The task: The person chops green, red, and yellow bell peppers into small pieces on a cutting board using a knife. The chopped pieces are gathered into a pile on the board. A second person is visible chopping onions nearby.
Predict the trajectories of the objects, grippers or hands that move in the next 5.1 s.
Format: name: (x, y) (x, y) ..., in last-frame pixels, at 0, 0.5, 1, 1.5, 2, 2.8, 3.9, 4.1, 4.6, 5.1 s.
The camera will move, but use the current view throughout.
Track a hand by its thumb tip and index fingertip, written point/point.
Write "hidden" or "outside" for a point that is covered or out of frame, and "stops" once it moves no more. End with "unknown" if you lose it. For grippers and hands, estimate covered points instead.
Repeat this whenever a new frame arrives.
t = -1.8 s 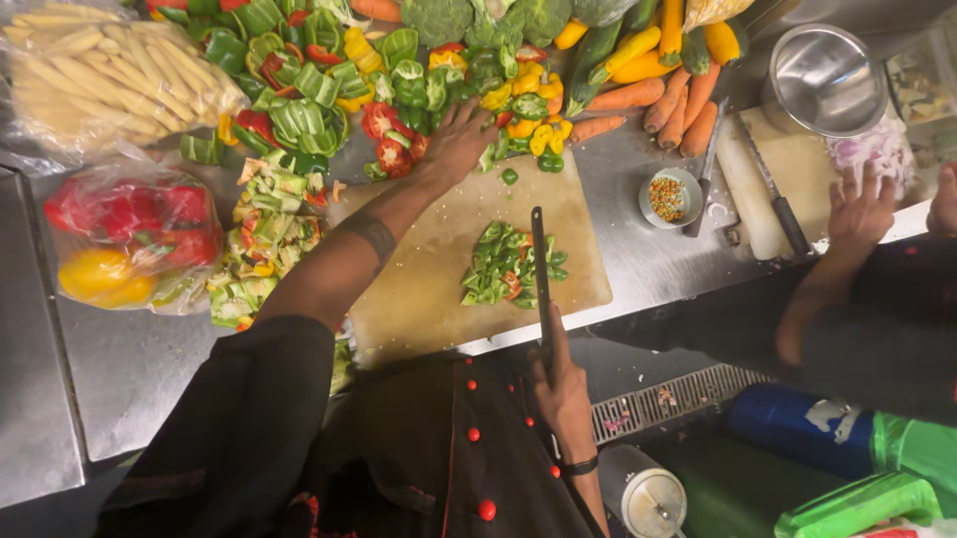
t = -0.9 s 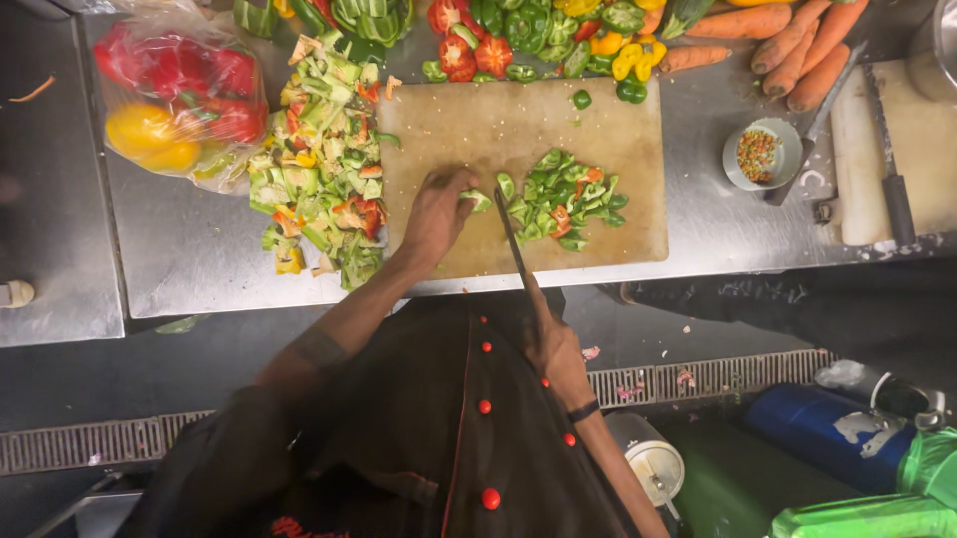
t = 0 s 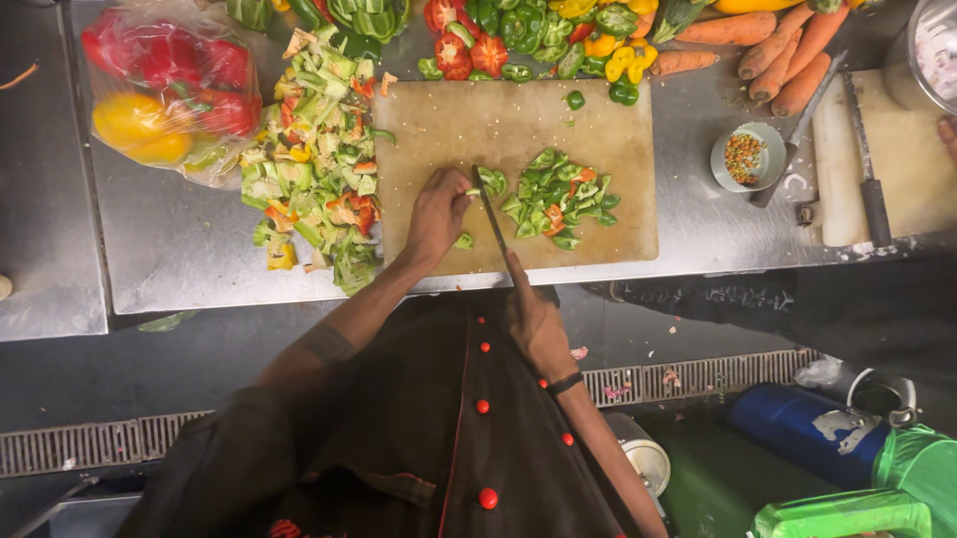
long kitchen knife: (496, 232) (495, 230) (583, 237) (610, 235) (564, 234) (513, 243) (515, 260) (497, 244) (541, 250) (530, 259)
green pepper piece: (481, 184) (446, 184) hidden hidden hidden hidden hidden hidden hidden hidden
red pepper top: hidden hidden hidden hidden (501, 118) (486, 204) (474, 207) (468, 209) hidden hidden
left hand: (469, 198)/(466, 187) (438, 192)/(432, 177) (571, 210)/(549, 160) (475, 25)/(491, 5) (491, 126)/(491, 104) (474, 214)/(478, 198) (465, 214)/(461, 198) (464, 214)/(460, 202) (479, 212)/(480, 193) (504, 198)/(500, 183)
right hand: (514, 305)/(521, 254) (515, 304)/(518, 251) (565, 312)/(598, 266) (582, 302)/(621, 261) (553, 307)/(580, 258) (525, 321)/(534, 269) (534, 343)/(538, 283) (517, 326)/(522, 271) (539, 327)/(556, 277) (542, 335)/(551, 277)

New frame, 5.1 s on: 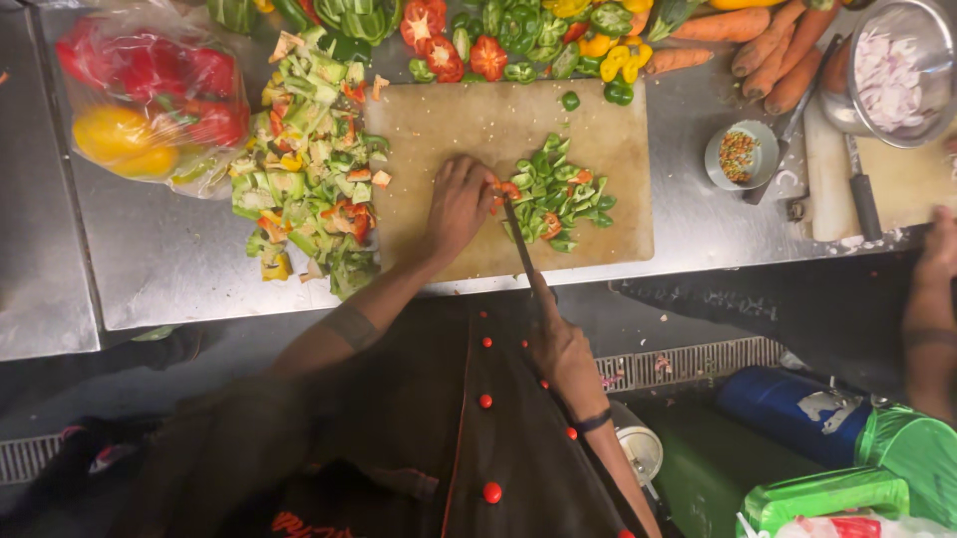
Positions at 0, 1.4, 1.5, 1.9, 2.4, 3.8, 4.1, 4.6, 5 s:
long kitchen knife: (522, 251) (671, 201) (625, 192) (502, 231) (485, 232) (621, 221) (558, 195) (526, 247) (512, 250)
green pepper piece: hidden (610, 83) (554, 113) (474, 196) (464, 203) hidden hidden hidden hidden
green pepper piece: hidden hidden hidden hidden hidden hidden (512, 159) (481, 206) (474, 200)
left hand: (493, 191)/(489, 176) (601, 78)/(606, 61) (546, 114)/(547, 99) (461, 201)/(459, 188) (449, 211)/(442, 202) (536, 10)/outside (507, 156)/(500, 136) (478, 212)/(476, 190) (474, 208)/(469, 193)
right hand: (535, 327)/(544, 269) (630, 284)/(679, 235) (608, 276)/(643, 223) (539, 297)/(527, 245) (529, 303)/(516, 252) (580, 303)/(627, 260) (563, 282)/(578, 226) (552, 332)/(556, 269) (537, 330)/(539, 271)

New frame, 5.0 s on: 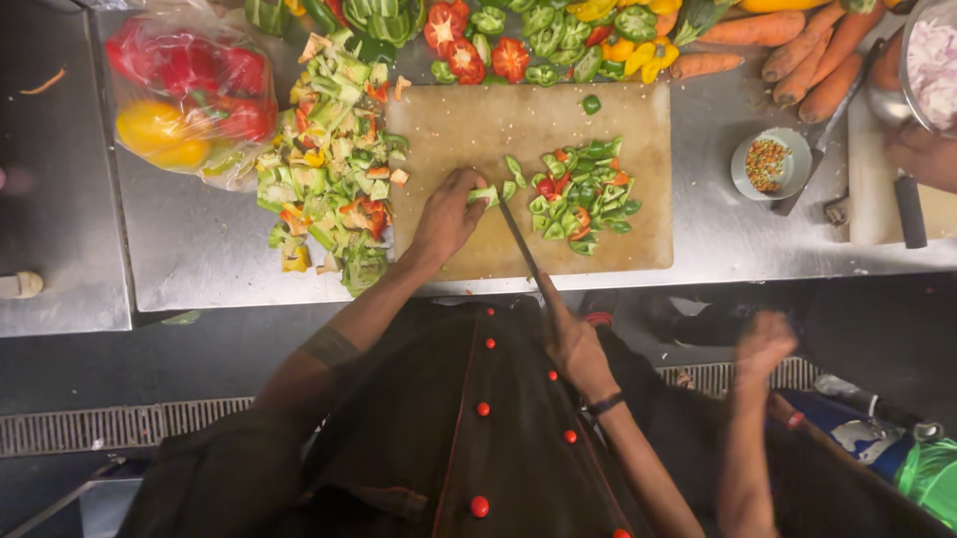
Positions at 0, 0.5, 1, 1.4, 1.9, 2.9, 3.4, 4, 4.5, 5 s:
long kitchen knife: (520, 247) (518, 250) (512, 244) (509, 241) (565, 239) (698, 197) (509, 200) (499, 227) (497, 230) (510, 224)
green pepper piece: hidden hidden hidden hidden hidden hidden (487, 197) (470, 207) (463, 208) (461, 197)
left hand: (484, 203)/(480, 188) (481, 200)/(471, 189) (477, 200)/(466, 190) (474, 219)/(464, 209) (496, 198)/(480, 166) outside (488, 194)/(485, 176) (469, 214)/(465, 194) (458, 212)/(444, 200) (451, 205)/(443, 193)
right hand: (542, 328)/(547, 270) (544, 332)/(546, 274) (533, 315)/(539, 260) (538, 321)/(541, 263) (567, 317)/(587, 264) (648, 271)/(701, 234) (543, 284)/(540, 229) (532, 306)/(529, 254) (526, 315)/(526, 261) (539, 309)/(540, 253)

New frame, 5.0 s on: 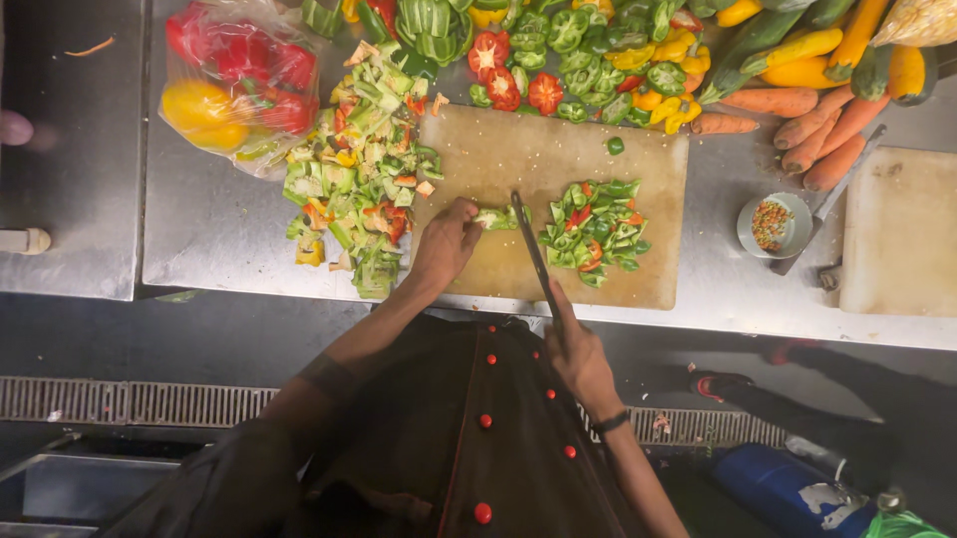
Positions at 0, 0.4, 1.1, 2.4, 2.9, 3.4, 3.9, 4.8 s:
long kitchen knife: (534, 251) (528, 278) (642, 244) (549, 287) (537, 298) (554, 256) (561, 289) (621, 219)
green pepper piece: (489, 218) (458, 197) hidden hidden hidden hidden hidden hidden
red pepper top: (546, 93) (546, 93) (546, 93) (510, 231) (496, 230) (521, 224) (518, 221) hidden
left hand: (479, 225)/(472, 213) (454, 207)/(443, 197) (596, 175)/(588, 138) (498, 238)/(499, 222) (488, 238)/(484, 223) (516, 228)/(516, 220) (523, 237)/(517, 207) (497, 63)/(508, 39)
right hand: (551, 337)/(560, 283) (560, 353)/(556, 295) (607, 319)/(654, 279) (566, 366)/(577, 311) (559, 373)/(563, 317) (551, 333)/(572, 282) (571, 371)/(585, 314) (596, 298)/(634, 253)

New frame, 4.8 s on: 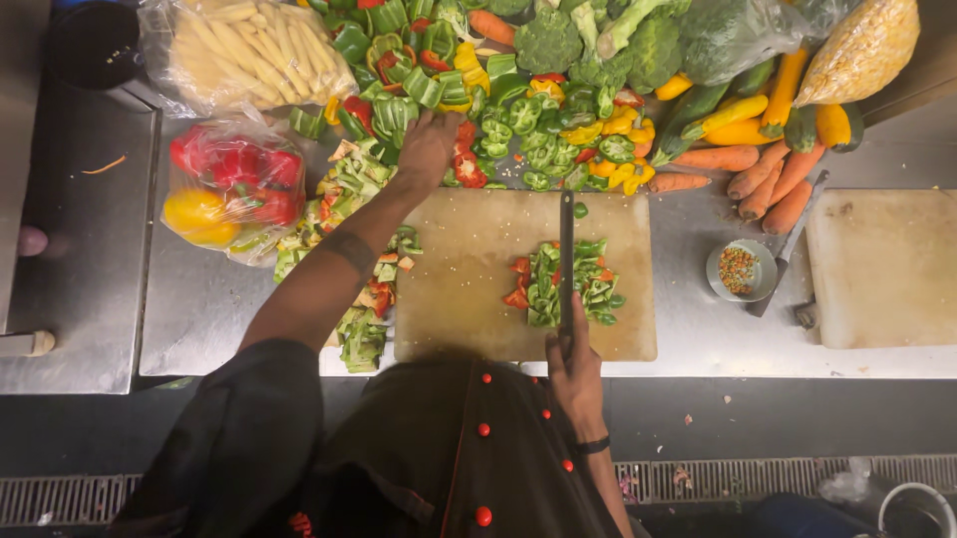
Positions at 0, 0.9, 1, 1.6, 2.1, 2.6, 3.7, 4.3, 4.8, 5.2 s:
long kitchen knife: (567, 266) (490, 323) (489, 310) (491, 316) (483, 333) (480, 332) (562, 304) (604, 282) (495, 277) (487, 325)
red pepper piece: hidden (422, 146) (422, 146) (422, 146) (422, 146) (422, 146) (422, 146) (468, 123) (465, 263) (425, 291)
left hand: (449, 142)/(456, 121) (447, 290)/(446, 273) (449, 292)/(446, 277) (447, 292)/(442, 278) (442, 295)/(434, 281) (434, 298)/(425, 288) (528, 284)/(501, 243) (455, 118)/(460, 108) (459, 260)/(459, 251) (441, 289)/(436, 280)
right hand: (554, 341)/(582, 296) (518, 399)/(516, 343) (515, 388)/(513, 333) (517, 396)/(518, 340) (521, 407)/(513, 353) (509, 403)/(505, 350) (545, 378)/(575, 333) (574, 348)/(617, 309) (519, 359)/(519, 303) (518, 400)/(512, 345)

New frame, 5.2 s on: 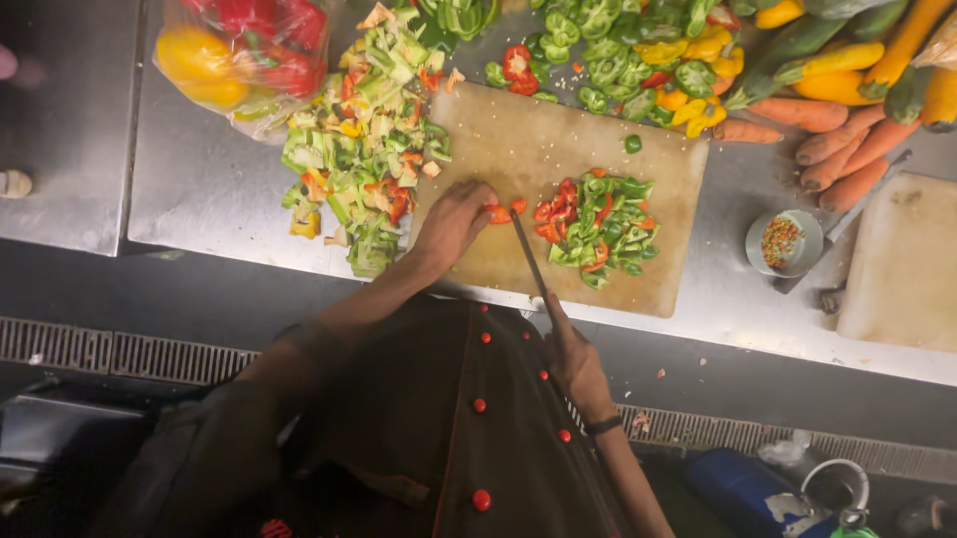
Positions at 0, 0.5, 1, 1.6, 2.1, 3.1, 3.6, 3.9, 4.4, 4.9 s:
long kitchen knife: (531, 262) (526, 273) (615, 264) (623, 254) (543, 245) (529, 240) (543, 281) (592, 256) (653, 270) (615, 244)
red pepper top: (517, 66) (517, 66) (517, 66) (550, 131) (521, 210) (503, 216) (442, 190) hidden hidden hidden
small red pepper piece: hidden hidden hidden hidden (544, 85) (544, 85) (544, 85) (544, 85) (552, 129) (559, 173)
left hand: (492, 212)/(489, 201) (485, 212)/(480, 198) (605, 203)/(598, 151) (552, 133)/(551, 114) (519, 220)/(523, 200) (498, 224)/(500, 211) (444, 203)/(439, 186) (527, 203)/(516, 161) (562, 87)/(560, 57) (539, 167)/(541, 156)
right hand: (545, 344)/(554, 288) (546, 354)/(552, 298) (583, 336)/(625, 299) (588, 321)/(630, 280) (548, 324)/(561, 270) (539, 323)/(553, 270) (557, 360)/(569, 304) (566, 331)/(605, 288) (609, 334)/(659, 302) (592, 322)/(626, 276)

